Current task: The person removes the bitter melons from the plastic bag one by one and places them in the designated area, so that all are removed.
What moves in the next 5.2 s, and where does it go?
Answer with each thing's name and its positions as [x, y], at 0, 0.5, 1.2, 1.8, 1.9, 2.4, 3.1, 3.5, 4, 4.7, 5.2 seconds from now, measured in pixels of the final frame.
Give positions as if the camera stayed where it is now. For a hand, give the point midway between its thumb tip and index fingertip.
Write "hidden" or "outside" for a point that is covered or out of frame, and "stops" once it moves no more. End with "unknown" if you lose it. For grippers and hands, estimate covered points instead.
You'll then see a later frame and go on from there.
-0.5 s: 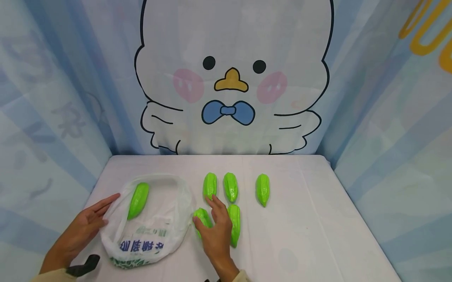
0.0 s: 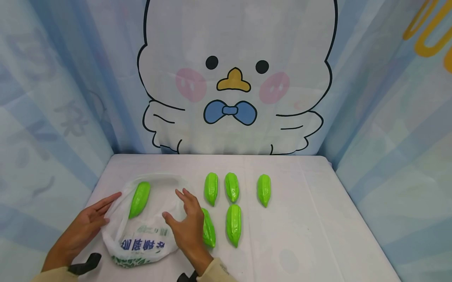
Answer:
green bitter melon: [141, 199] [141, 199] [140, 198] [145, 196] [145, 198] [152, 198] [172, 196] [190, 194] [220, 197] [255, 210] [263, 221]
right hand: [172, 199] [152, 196] [139, 196] [147, 193] [148, 194] [155, 196] [176, 196] [194, 195] [224, 199] [258, 212] [266, 222]

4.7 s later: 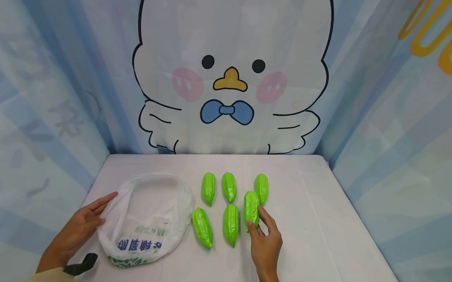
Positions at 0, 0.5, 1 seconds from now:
green bitter melon: [251, 210] [260, 221] [259, 222]
right hand: [254, 212] [263, 221] [262, 222]

